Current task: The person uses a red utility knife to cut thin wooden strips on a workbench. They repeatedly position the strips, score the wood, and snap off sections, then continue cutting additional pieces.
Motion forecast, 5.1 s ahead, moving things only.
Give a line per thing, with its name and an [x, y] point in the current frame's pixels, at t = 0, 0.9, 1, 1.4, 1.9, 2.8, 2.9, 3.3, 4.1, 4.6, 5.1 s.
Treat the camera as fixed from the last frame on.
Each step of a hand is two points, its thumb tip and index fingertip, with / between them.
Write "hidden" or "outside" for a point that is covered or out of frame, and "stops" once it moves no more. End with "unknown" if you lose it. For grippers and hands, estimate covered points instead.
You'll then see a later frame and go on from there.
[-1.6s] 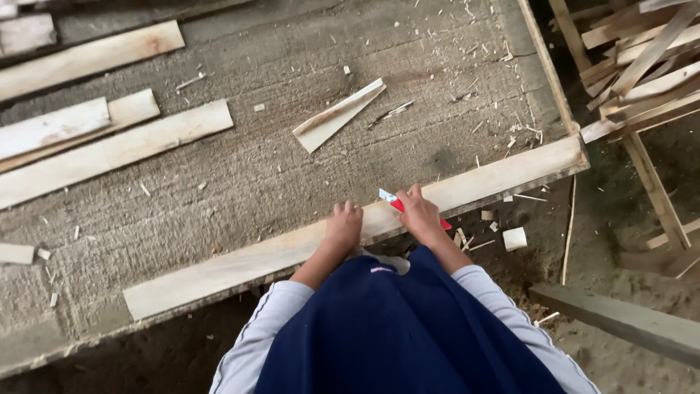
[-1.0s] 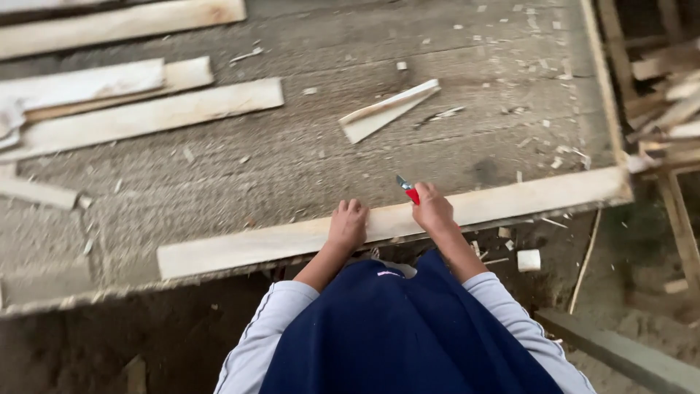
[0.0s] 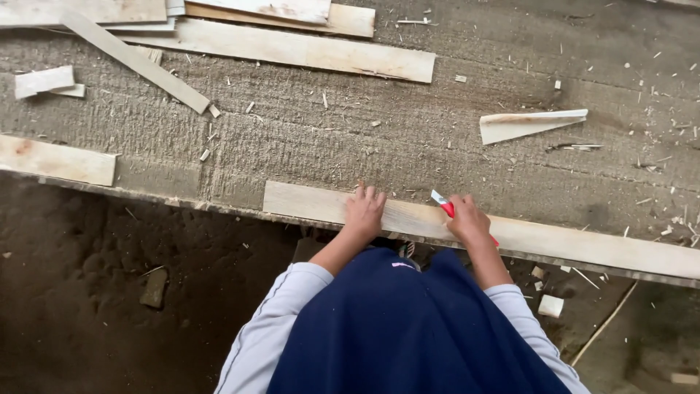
red utility knife: [460, 217] [509, 236] [511, 237] [509, 236] [492, 218] [343, 138] [332, 131] [326, 119] [304, 28] outside outside
left hand: [374, 217]/[380, 201] [432, 225]/[438, 219] [440, 219]/[442, 218] [440, 217]/[440, 212] [419, 224]/[428, 217] [302, 162]/[297, 134] [301, 162]/[295, 133] [303, 156]/[298, 132] [271, 64]/[276, 55] outside outside
right hand: [447, 218]/[452, 208] [497, 238]/[501, 224] [496, 239]/[503, 224] [496, 238]/[502, 224] [488, 215]/[485, 211] [342, 146]/[338, 134] [331, 139]/[327, 125] [325, 126]/[326, 118] [305, 33]/[302, 27] outside outside

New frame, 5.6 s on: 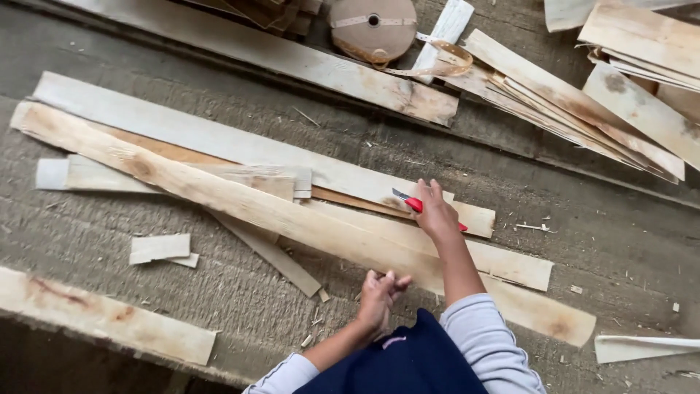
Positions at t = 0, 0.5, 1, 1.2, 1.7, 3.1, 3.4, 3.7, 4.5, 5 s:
red utility knife: [425, 209] [447, 229] [465, 293] [420, 312] [482, 348] [483, 345] [460, 353] [489, 359] [468, 327] [505, 357]
long tan wooden strip with knots: [295, 222] [271, 250] [271, 250] [271, 250] [271, 250] [271, 250] [271, 250] [271, 250] [289, 241] [303, 237]
long pale wooden strip: [241, 144] [241, 140] [297, 193] [289, 178] [428, 209] [452, 309] [402, 309] [380, 315] [346, 317] [367, 324]
left hand: [392, 272]/[385, 279] [404, 301]/[405, 309] [357, 240]/[349, 233] [376, 261]/[367, 250] [462, 325]/[418, 260] [424, 328]/[454, 290] [420, 335]/[452, 295] [421, 340]/[451, 303] [401, 344]/[431, 308] [436, 357]/[453, 310]
right hand: [415, 215]/[421, 182] [441, 230]/[443, 217] [453, 314]/[456, 303] [413, 331]/[411, 292] [461, 336]/[460, 312] [498, 319]/[502, 329] [476, 324]/[479, 332] [506, 332]/[510, 337] [462, 327]/[464, 321] [496, 349]/[502, 338]

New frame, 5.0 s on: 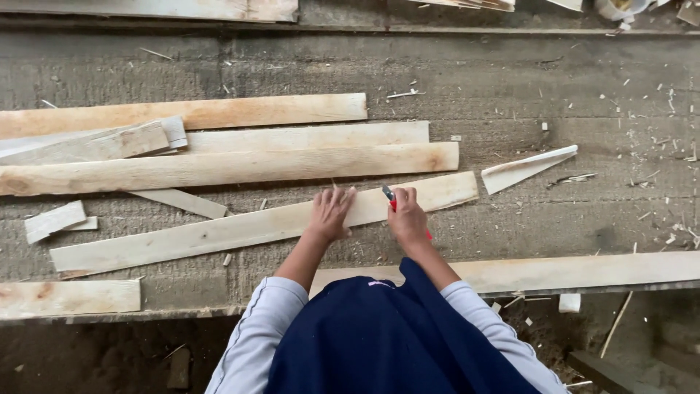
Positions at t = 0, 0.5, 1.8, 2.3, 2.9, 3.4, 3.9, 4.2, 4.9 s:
red utility knife: [401, 211] [451, 212] [398, 215] [264, 210] [223, 197] [299, 186] [419, 200] [457, 210] [495, 250]
long tan wooden strip with knots: [186, 170] [186, 170] [186, 170] [186, 170] [182, 167] [244, 167] [295, 93] stops
long pale wooden strip: [273, 224] [276, 225] [316, 229] stops
short grey-brown wooden slat: [155, 195] [155, 195] [155, 195] [155, 195] [150, 196] [223, 197] [354, 177] [425, 158] [487, 202]
left hand: [350, 236]/[353, 191] [355, 227]/[355, 193] [376, 226]/[370, 206] [254, 230]/[248, 226] [203, 218]/[202, 209] [230, 199]/[225, 190] [362, 183]/[362, 178] [434, 195]/[436, 192] [470, 221]/[468, 196]
right hand: [392, 208]/[395, 197] [442, 214]/[447, 205] [391, 223]/[398, 216] [253, 218]/[254, 206] [218, 210]/[222, 197] [283, 204]/[281, 193] [410, 216]/[414, 208] [445, 218]/[450, 192] [484, 251]/[495, 226]

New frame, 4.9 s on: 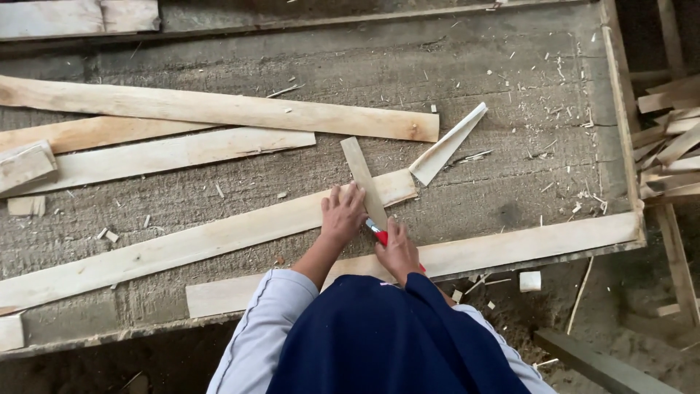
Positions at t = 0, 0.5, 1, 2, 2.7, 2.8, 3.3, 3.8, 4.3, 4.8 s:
red utility knife: [389, 242] [390, 244] [392, 245] [397, 226] [401, 221] [394, 227] [403, 213] [388, 211] [386, 209] [390, 221]
short grey-brown wooden slat: [370, 195] [368, 196] [368, 194] [373, 209] [371, 204] stops
right hand: [377, 245]/[389, 218] [375, 246]/[389, 221] [375, 247]/[388, 218] [385, 234]/[391, 221] [389, 227]/[396, 218] [380, 238]/[387, 222] [390, 213]/[396, 208] [370, 198]/[381, 194] [371, 196]/[379, 193] [376, 211]/[383, 205]

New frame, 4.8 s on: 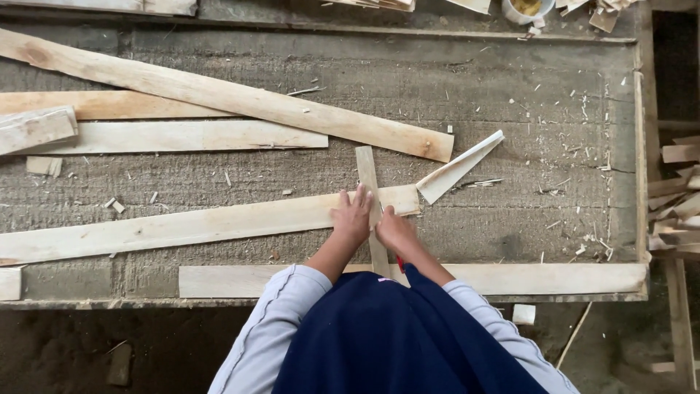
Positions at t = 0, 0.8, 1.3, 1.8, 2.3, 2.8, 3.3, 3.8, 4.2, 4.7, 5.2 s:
red utility knife: [392, 234] [391, 228] [390, 222] [392, 235] [398, 253] [389, 222] [390, 222] [393, 243] [397, 251] [390, 222] [392, 229]
right hand: [379, 222]/[387, 217] [381, 210]/[386, 210] [378, 204]/[382, 203] [381, 222]/[386, 220] [383, 241]/[392, 242] [379, 201]/[385, 199] [379, 204]/[383, 202] [381, 231]/[386, 229] [382, 239]/[390, 237] [380, 203]/[383, 202] [380, 217]/[387, 215]

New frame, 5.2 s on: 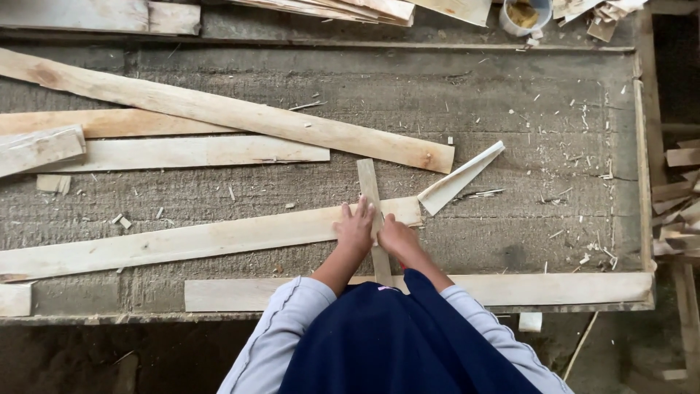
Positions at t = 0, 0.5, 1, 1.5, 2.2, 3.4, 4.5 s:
red utility knife: [394, 241] [393, 257] [402, 244] [391, 234] [393, 249] [427, 228] [393, 238]
small square wood piece: hidden hidden hidden hidden hidden [401, 213] [434, 209]
right hand: [381, 229]/[388, 226] [381, 246]/[389, 245] [393, 232]/[401, 228] [380, 216]/[385, 213] [384, 235]/[390, 234] [419, 218]/[421, 216] [374, 218]/[387, 219]

